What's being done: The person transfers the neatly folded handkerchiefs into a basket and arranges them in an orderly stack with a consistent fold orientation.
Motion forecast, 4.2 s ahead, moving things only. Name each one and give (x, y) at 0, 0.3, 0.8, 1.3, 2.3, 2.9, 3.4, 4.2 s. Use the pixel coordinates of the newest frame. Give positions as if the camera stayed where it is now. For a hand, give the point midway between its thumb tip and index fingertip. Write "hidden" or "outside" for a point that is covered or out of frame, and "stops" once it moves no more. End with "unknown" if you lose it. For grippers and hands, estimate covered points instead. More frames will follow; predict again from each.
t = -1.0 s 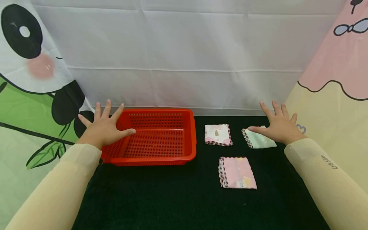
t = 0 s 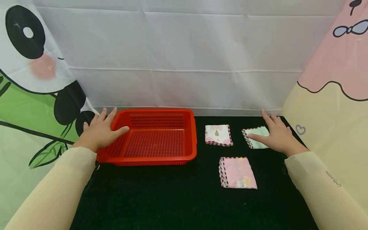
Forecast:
pink folded handkerchief: (237, 173) (237, 173) (237, 173) (237, 173) (237, 172) (236, 169) (233, 157) (216, 133)
left hand: (118, 117) (112, 118) (112, 123) (110, 126) (106, 130) stops
right hand: (250, 123) (248, 131) (245, 153) (241, 160) (238, 166) (236, 161) (234, 151) (217, 125)

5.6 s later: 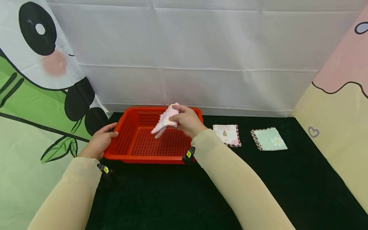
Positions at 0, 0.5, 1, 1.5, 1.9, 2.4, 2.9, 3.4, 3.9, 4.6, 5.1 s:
pink folded handkerchief: (167, 119) (151, 123) (151, 138) (160, 142) stops
right hand: (165, 112) (151, 115) (153, 129) (162, 127) (163, 123) (179, 122) (205, 120) (215, 121) (227, 120) (231, 122) (230, 126)

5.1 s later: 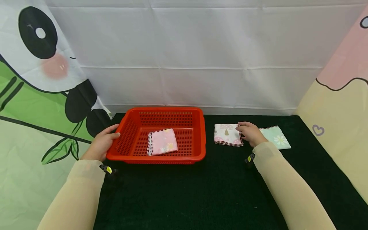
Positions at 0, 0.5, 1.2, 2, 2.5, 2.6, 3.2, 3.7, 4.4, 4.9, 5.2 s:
white patterned folded handkerchief: (228, 135) (228, 135) (227, 134) (227, 132) (226, 130) (225, 130) (222, 127) (223, 126) (223, 125) (207, 125) (197, 125)
right hand: (232, 125) (230, 128) (226, 127) (227, 126) (226, 124) (226, 124) (224, 122) (225, 120) (226, 119) (210, 119) (199, 119)

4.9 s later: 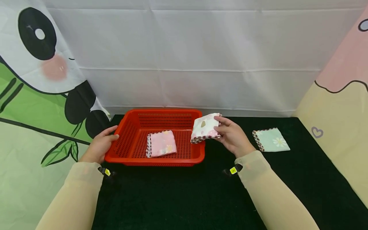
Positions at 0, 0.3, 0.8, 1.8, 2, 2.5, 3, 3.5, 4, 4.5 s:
white patterned folded handkerchief: (206, 128) (197, 128) (184, 123) (161, 119) (159, 123) (152, 131) (156, 139) (158, 140) stops
right hand: (209, 121) (199, 121) (185, 115) (160, 112) (157, 116) (151, 123) (157, 131) (163, 128) (168, 124) (189, 126)

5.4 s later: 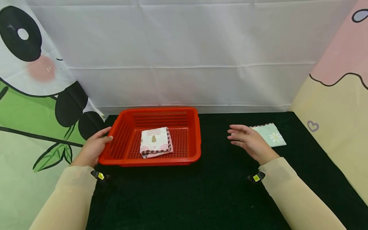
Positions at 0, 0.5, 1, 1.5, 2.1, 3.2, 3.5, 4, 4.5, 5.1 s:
mint green daisy handkerchief: (270, 135) (270, 135) (270, 135) (270, 135) (270, 135) (268, 137) (267, 135) (267, 135) (265, 136) (262, 134)
right hand: (226, 128) (251, 129) (262, 130) (270, 128) (271, 125) (267, 129) (267, 128) (265, 125) (267, 128) (265, 125)

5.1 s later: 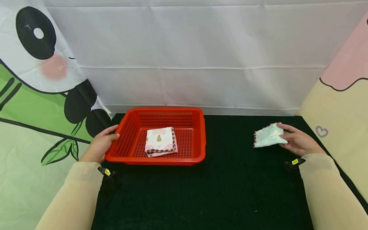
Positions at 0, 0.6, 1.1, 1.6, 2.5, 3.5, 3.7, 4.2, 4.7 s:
mint green daisy handkerchief: (270, 135) (268, 129) (258, 127) (245, 121) (221, 119) (194, 116) (189, 117) (175, 120) (166, 122)
right hand: (272, 129) (270, 124) (261, 121) (247, 114) (223, 111) (196, 109) (190, 109) (176, 113) (165, 114)

